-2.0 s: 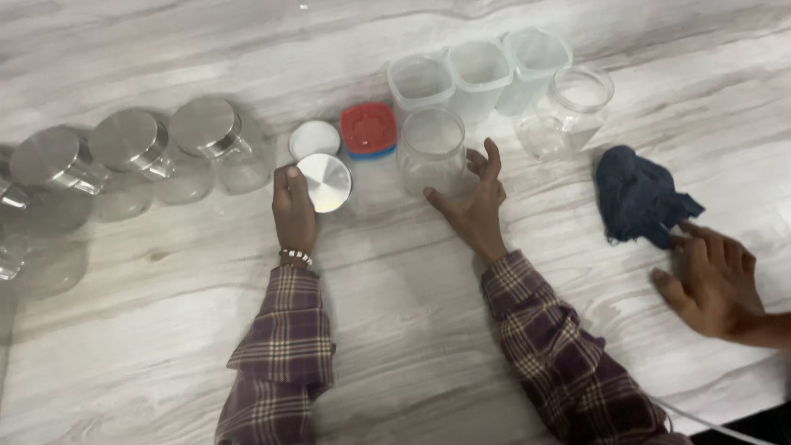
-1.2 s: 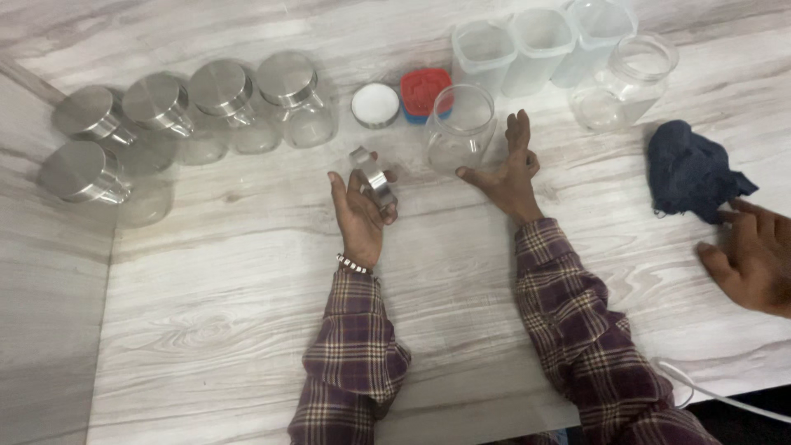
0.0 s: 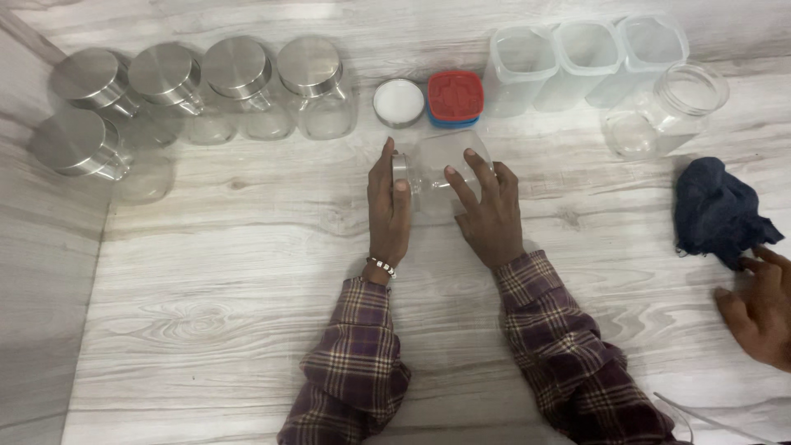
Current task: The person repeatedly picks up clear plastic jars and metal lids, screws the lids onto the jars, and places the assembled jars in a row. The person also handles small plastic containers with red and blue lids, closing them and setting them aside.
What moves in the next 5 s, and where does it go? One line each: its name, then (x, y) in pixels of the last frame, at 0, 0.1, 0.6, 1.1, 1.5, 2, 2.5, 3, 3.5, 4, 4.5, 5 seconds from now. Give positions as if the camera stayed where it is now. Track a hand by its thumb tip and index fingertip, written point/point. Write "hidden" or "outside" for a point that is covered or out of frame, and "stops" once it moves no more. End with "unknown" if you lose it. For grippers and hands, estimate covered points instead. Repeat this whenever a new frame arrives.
round metal lid: (400, 172) (398, 177) (393, 192) (376, 197) (379, 194) (389, 197) (400, 213) (406, 213) (413, 166) (358, 177) (153, 170) (161, 138)
clear round-mouthed jar: (450, 161) (446, 171) (438, 204) (421, 213) (423, 202) (430, 212) (438, 216) (448, 215) (410, 201) (366, 210) (181, 201) (198, 170)
left hand: (405, 180)/(389, 143) (390, 178)/(388, 141) (385, 184)/(390, 152) (359, 179)/(377, 158) (351, 175)/(380, 153) (357, 173)/(392, 153) (388, 189)/(395, 161) (424, 223)/(328, 167) (432, 208)/(328, 169) (397, 211)/(301, 180) (231, 194)/(130, 215) (238, 190)/(150, 185)
right hand: (460, 208)/(450, 169) (450, 211)/(450, 174) (430, 246)/(483, 169) (457, 228)/(460, 188) (455, 203)/(463, 182) (472, 196)/(470, 191) (471, 200)/(466, 193) (480, 211)/(468, 170) (442, 222)/(440, 192) (434, 236)/(429, 207) (433, 244)/(427, 223) (434, 241)/(428, 221)

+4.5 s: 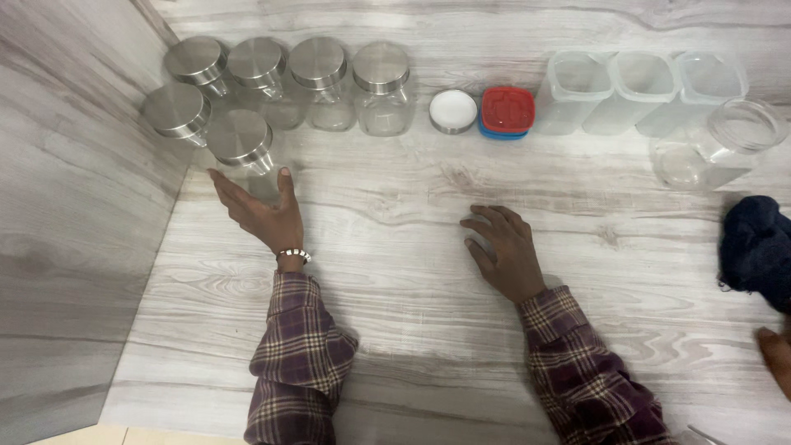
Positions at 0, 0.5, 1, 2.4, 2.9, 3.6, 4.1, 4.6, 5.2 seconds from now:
round metal lid: (239, 136) (249, 110) stops
clear round-mouthed jar: (255, 167) (272, 142) stops
round metal lid: (454, 111) (454, 111) (454, 111) (456, 181) (469, 180) (443, 199) (448, 209) (465, 200) (465, 200)
clear round-mouthed jar: (717, 147) (717, 147) (717, 147) (653, 163) (595, 177) (546, 182) (519, 197) (521, 198) (519, 207)
left hand: (291, 170)/(208, 174) (296, 168)/(225, 152) (401, 174)/(392, 161) (473, 204)/(465, 192) (454, 197)/(454, 186) (400, 181)/(445, 168) (435, 193)/(440, 167) (476, 211)/(457, 169) (488, 231)/(467, 167)
right hand: (467, 245)/(465, 224) (468, 242)/(466, 222) (488, 211)/(483, 204) (620, 183)/(705, 177) (564, 209)/(644, 168) (521, 220)/(600, 170) (509, 231)/(536, 182) (519, 237)/(522, 198) (501, 246)/(529, 198)

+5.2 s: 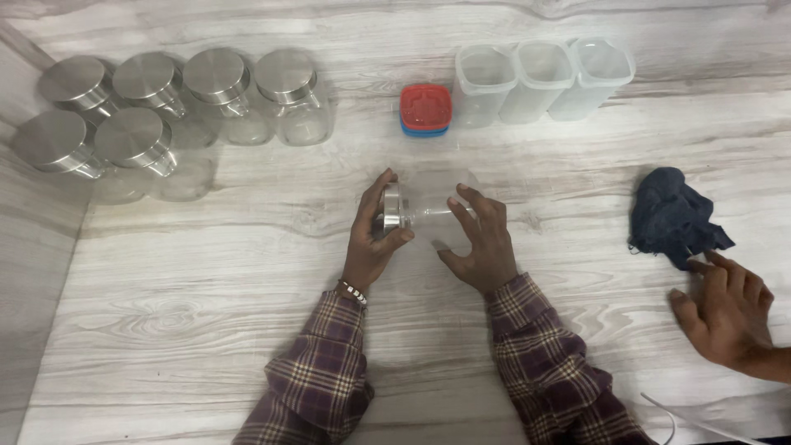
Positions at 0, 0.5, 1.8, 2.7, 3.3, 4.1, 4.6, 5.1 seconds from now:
round metal lid: (391, 206) (393, 210) (388, 204) (397, 204) (371, 194) (364, 188) (370, 189) (371, 187)
clear round-mouthed jar: (441, 206) (443, 219) (437, 218) (438, 232) (417, 218) (399, 227) (402, 229) (407, 220)
left hand: (415, 234)/(387, 174) (408, 240)/(390, 174) (401, 220)/(385, 172) (403, 232)/(393, 176) (362, 203)/(369, 170) (348, 208)/(356, 167) (348, 207)/(363, 168) (368, 207)/(353, 164)
right hand: (433, 245)/(448, 198) (430, 261)/(466, 185) (429, 256)/(466, 183) (495, 207)/(461, 205) (452, 223)/(453, 194) (432, 242)/(435, 220) (438, 244)/(444, 205) (438, 239)/(460, 190)

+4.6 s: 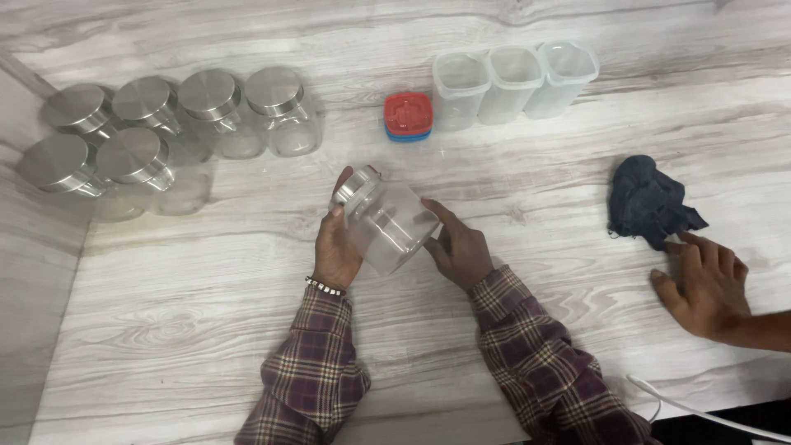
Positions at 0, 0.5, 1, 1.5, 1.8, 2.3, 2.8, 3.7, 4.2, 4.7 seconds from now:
round metal lid: (357, 188) (358, 186) (393, 196) (329, 181) (203, 163) (201, 133) stops
clear round-mouthed jar: (391, 226) (395, 217) (391, 227) (339, 212) (229, 195) (228, 169) stops
red plastic lid: (408, 112) (408, 112) (408, 112) (408, 112) (408, 112) (408, 112) (408, 112) (423, 113) (484, 142) (488, 135)
left hand: (337, 206)/(350, 170) (356, 205)/(341, 167) (419, 239)/(338, 174) (373, 229)/(283, 183) (279, 203)/(168, 200) (254, 209)/(171, 203) (395, 149)/(400, 120) (429, 125)/(418, 116) (451, 130)/(449, 116) (459, 100)/(448, 87)
right hand: (426, 240)/(430, 202) (426, 235)/(444, 186) (428, 235)/(424, 202) (421, 238)/(421, 203) (419, 238)/(415, 211) (416, 240)/(412, 214) (478, 155)/(472, 150) (457, 153)/(488, 111) (455, 159)/(513, 107) (456, 149)/(523, 105)

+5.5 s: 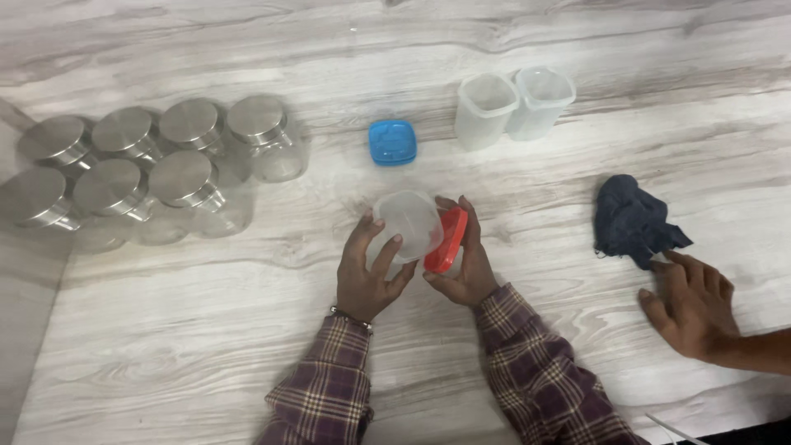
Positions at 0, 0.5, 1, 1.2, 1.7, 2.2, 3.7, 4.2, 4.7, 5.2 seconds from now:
red plastic lid: (446, 240) (417, 240) (424, 228) (422, 230) (418, 229) (421, 233) (258, 168) (246, 156) stops
translucent plastic container: (405, 227) (387, 223) (383, 226) (383, 228) (380, 234) (383, 235) (271, 203) (266, 190) stops
blue plastic lid: (392, 141) (392, 141) (392, 141) (392, 141) (392, 141) (392, 141) (392, 141) (392, 141) (392, 141) (383, 118)
translucent plastic container: (484, 110) (484, 110) (484, 110) (484, 110) (484, 110) (484, 110) (484, 110) (484, 110) (484, 110) (480, 93)
left hand: (414, 258)/(399, 234) (407, 250)/(383, 211) (406, 256)/(406, 213) (410, 258)/(409, 215) (416, 262)/(406, 219) (418, 274)/(416, 239) (299, 192)/(218, 187) (315, 194)/(248, 180) (388, 174)/(385, 145) (392, 148)/(393, 139)
right hand: (420, 274)/(461, 195) (403, 274)/(430, 197) (407, 265)/(435, 195) (405, 266)/(435, 195) (407, 267)/(431, 197) (425, 250)/(431, 200) (396, 260)/(393, 234) (397, 259)/(397, 228) (422, 194)/(423, 178) (467, 128)/(488, 89)

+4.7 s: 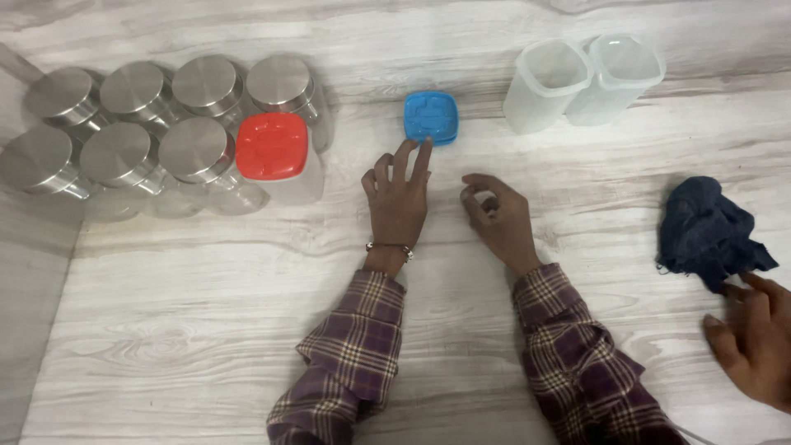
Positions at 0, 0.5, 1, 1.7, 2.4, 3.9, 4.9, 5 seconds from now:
blue plastic lid: (430, 116) (425, 104) (441, 107) (379, 209) (389, 193) (429, 209) (429, 216) (429, 215)
translucent plastic container: (545, 85) (543, 68) (558, 95) (490, 194) (484, 194) (473, 216) stops
left hand: (427, 173)/(426, 139) (431, 141)/(434, 131) (431, 131)/(423, 118) (356, 204)/(348, 191) (410, 207)/(371, 169) (442, 232)/(408, 174) (466, 237)/(410, 172) (465, 239)/(412, 172)
right hand: (465, 197)/(467, 178) (524, 119)/(556, 72) (538, 126)/(552, 114) (474, 238)/(491, 214) (465, 227)/(521, 169) (455, 246)/(483, 188) (452, 244)/(476, 191) (451, 245)/(474, 193)

